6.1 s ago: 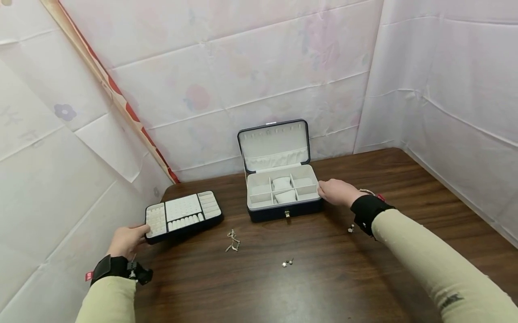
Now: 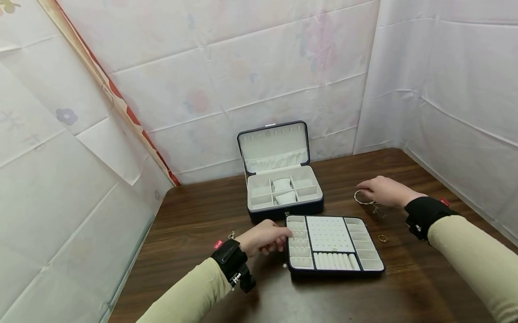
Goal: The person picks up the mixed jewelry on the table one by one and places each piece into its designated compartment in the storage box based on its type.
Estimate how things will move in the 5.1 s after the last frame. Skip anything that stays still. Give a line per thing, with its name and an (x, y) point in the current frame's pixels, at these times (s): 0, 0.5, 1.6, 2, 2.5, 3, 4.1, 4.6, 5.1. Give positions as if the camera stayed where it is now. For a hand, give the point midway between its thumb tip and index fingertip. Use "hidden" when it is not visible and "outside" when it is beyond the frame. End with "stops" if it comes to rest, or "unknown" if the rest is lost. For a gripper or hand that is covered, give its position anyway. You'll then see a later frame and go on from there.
navy jewelry tray with white compartments: (333, 243) (336, 249) (339, 253) (338, 252) (336, 251) (335, 248) (331, 243) stops
left hand: (281, 243) (282, 252) (284, 258) (283, 254) (282, 254) (281, 249) (280, 245) stops
right hand: (353, 191) (352, 190) (362, 219) (362, 225) (362, 226) (364, 228) (366, 226) (365, 224) (361, 216)

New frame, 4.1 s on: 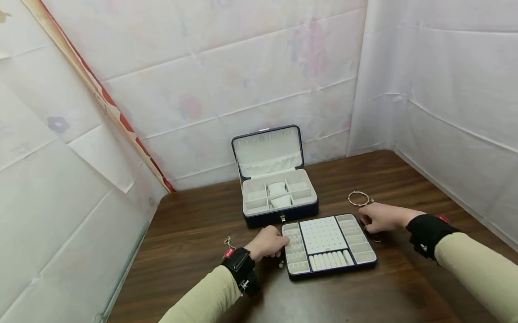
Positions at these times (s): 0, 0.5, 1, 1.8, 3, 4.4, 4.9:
pearl stud earring: hidden hidden (359, 218) (354, 204) (347, 200) (340, 218) (337, 229)
right hand: (360, 227) (359, 225) (356, 217) (350, 206) (343, 197) (335, 217) (332, 229)

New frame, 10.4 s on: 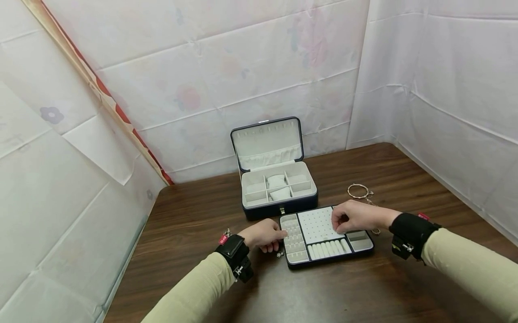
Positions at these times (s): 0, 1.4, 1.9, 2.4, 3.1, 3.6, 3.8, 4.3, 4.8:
pearl stud earring: (279, 255) (279, 255) (279, 255) hidden hidden hidden hidden (280, 247) (282, 238)
left hand: (277, 240) (275, 239) (273, 248) (275, 257) (272, 256) (269, 253) (268, 250) (268, 242) (274, 237)
right hand: (331, 232) (332, 216) (334, 216) (342, 217) (349, 223) (351, 224) (351, 224) (351, 225) (345, 227)

